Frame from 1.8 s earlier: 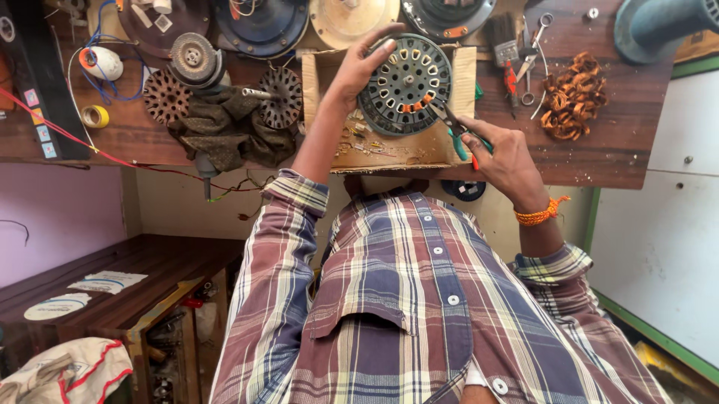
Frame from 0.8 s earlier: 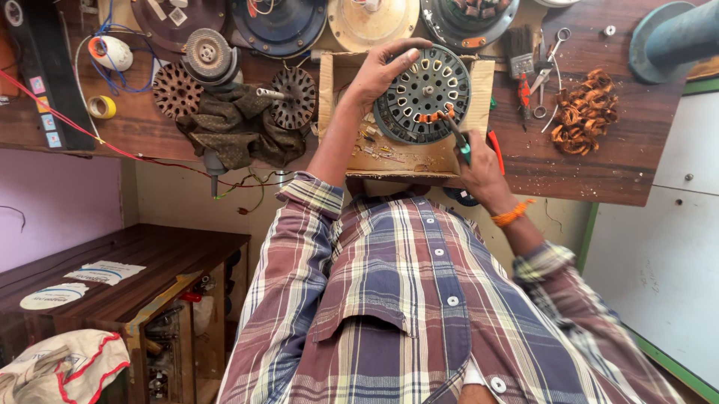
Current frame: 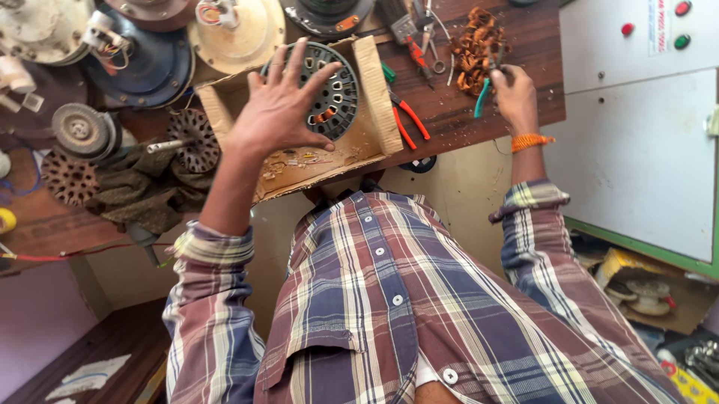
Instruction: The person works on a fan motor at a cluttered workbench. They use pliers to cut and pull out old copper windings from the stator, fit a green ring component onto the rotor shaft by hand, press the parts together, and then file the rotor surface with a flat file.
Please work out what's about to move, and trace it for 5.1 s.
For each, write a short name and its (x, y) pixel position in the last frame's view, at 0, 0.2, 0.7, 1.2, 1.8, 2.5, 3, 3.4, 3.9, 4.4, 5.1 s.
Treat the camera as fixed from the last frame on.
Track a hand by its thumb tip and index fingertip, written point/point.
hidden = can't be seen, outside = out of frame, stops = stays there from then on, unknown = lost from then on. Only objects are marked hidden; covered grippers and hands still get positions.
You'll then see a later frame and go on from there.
teal-handled pliers: (490, 81) (477, 79) (372, 126) (361, 126) (369, 121) (494, 89) (484, 86) (397, 120) (365, 120) stops
small copper coil: (329, 112) (329, 112) (329, 112) (336, 103) (349, 97) (497, 45) hidden hidden hidden hidden hidden
small copper coil: (319, 118) (319, 118) (319, 118) (319, 118) (319, 118) (319, 118) (319, 118) (319, 118) (319, 118) (333, 102) (344, 98)
left hand: (328, 150)/(333, 62) (334, 136)/(330, 41) (266, 39)/(281, 35) (295, 54)/(305, 42) (303, 52)/(311, 38) (306, 73)/(296, 39) (332, 139)/(328, 44) (305, 71)/(255, 26) (288, 55)/(280, 33) (292, 54)/(261, 28) (291, 47)/(252, 28)
right hand: (491, 69)/(497, 67) (484, 74)/(482, 65) (385, 125)/(383, 110) (377, 130)/(371, 109) (380, 134)/(377, 123) (481, 83)/(494, 93) (495, 83)/(493, 74) (419, 119)/(416, 103) (386, 128)/(380, 112) (380, 123)/(381, 105) (369, 126)/(373, 115)

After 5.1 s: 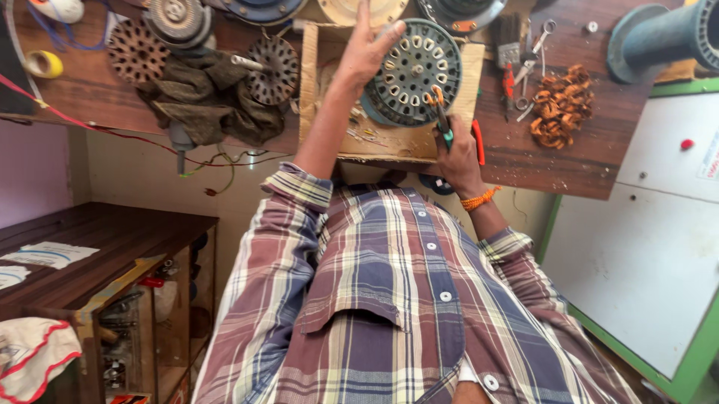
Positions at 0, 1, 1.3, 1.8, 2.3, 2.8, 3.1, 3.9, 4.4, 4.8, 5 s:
teal-handled pliers: (444, 125) (541, 147) (509, 148) (510, 140) stops
green-rimmed slotted stator with shaft: (416, 70) (415, 70) (415, 70) (415, 70) (415, 70) (417, 69) (445, 70) (403, 60) (434, 72) (416, 71) (412, 69)
left hand: (400, 27)/outside (368, 19)/(376, 9) (326, 38)/(348, 45) outside unknown
right hand: (434, 131)/(443, 123) (550, 142)/(535, 143) (506, 146)/(505, 146) unknown

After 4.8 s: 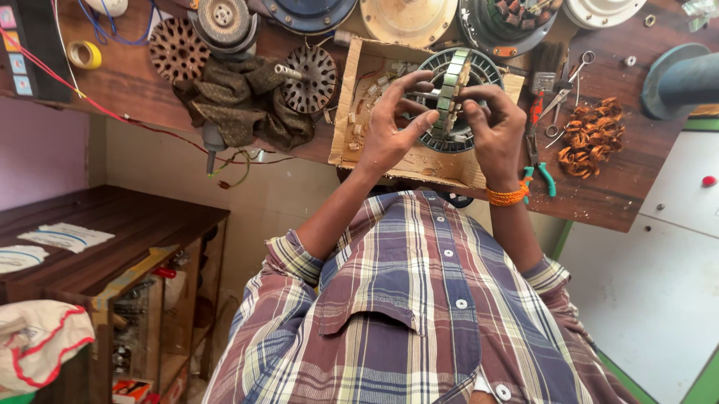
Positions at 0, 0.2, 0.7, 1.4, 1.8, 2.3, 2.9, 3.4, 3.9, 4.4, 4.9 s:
green-rimmed slotted stator with shaft: (452, 95) (448, 94) (445, 90) stops
left hand: (437, 118)/(427, 74) (439, 121)/(428, 65) (430, 120)/(410, 52) (433, 115)/(409, 43) (416, 77)/(425, 72) (391, 68)/(392, 62) (413, 100)/(417, 92) (438, 123)/(422, 75) (439, 111)/(433, 49) (439, 115)/(401, 31) (427, 94)/(420, 45)
right hand: (467, 100)/(465, 93) (452, 93)/(459, 88) (451, 100)/(451, 87) (456, 125)/(448, 80) (449, 109)/(466, 76) (457, 106)/(460, 89) (467, 102)/(465, 89) (479, 99)/(474, 91) (440, 84)/(445, 75) (443, 127)/(448, 84) (459, 123)/(456, 80)

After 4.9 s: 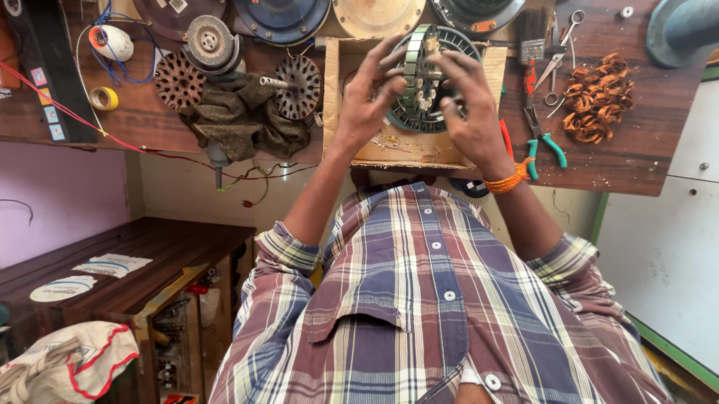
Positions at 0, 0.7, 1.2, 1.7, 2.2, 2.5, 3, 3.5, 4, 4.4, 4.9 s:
green-rimmed slotted stator with shaft: (420, 73) (404, 75) (434, 74) stops
left hand: (407, 81)/(393, 35) (375, 69)/(377, 61) (413, 74)/(416, 63) (398, 63)/(399, 55) (421, 103)/(410, 81) (445, 114)/(420, 57) (439, 103)/(423, 47) (441, 103)/(423, 45) (421, 69)/(420, 42) (394, 66)/(398, 64) (441, 116)/(418, 64)
right hand: (445, 106)/(432, 62) (451, 81)/(450, 63) (454, 73)/(450, 81) (454, 68)/(457, 73) (478, 89)/(478, 87) (439, 84)/(444, 71) (455, 104)/(446, 63) (451, 108)/(446, 63) (456, 105)/(467, 54) (466, 100)/(470, 79) (441, 88)/(448, 72)

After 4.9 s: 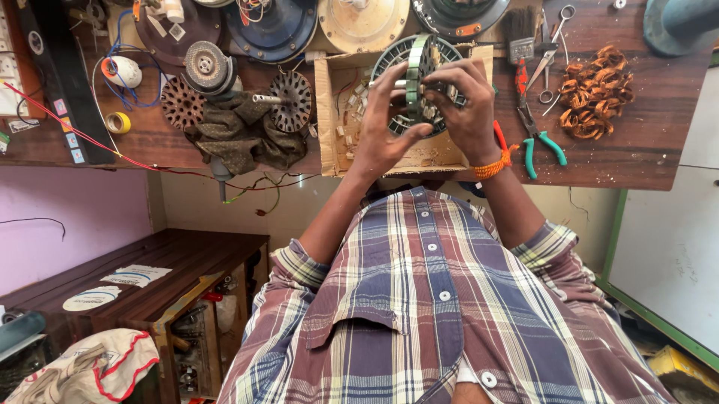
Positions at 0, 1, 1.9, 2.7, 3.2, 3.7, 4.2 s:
left hand: (426, 121)/(400, 72) (413, 106)/(396, 60) (401, 73)/(407, 74) (404, 96)/(399, 87) (423, 107)/(402, 50) stops
right hand: (426, 93)/(430, 78) (436, 114)/(426, 82) (435, 82)/(439, 79) (458, 79)/(453, 79) (420, 79)/(429, 69) (438, 115)/(425, 73) (440, 117)/(425, 75)

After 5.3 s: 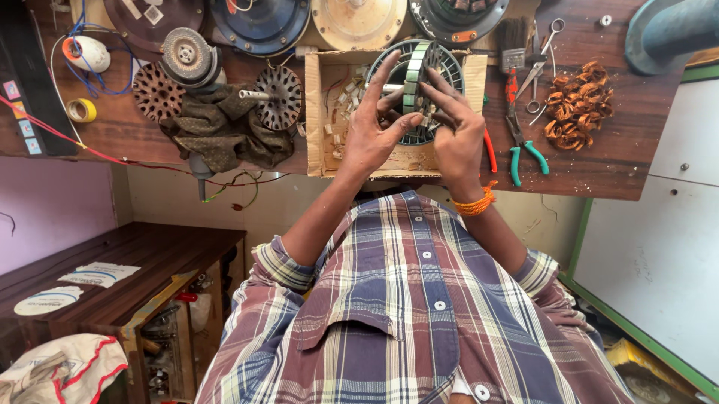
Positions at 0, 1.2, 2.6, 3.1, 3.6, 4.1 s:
left hand: (423, 122)/(390, 55) (398, 109)/(391, 93) (421, 114)/(403, 57) (417, 118)/(401, 65) (420, 113)/(386, 52) (419, 116)/(368, 53)
right hand: (446, 128)/(423, 83) (452, 106)/(453, 85) (421, 84)/(426, 75) (436, 120)/(425, 83) (431, 130)/(430, 82) (431, 134)/(426, 84)

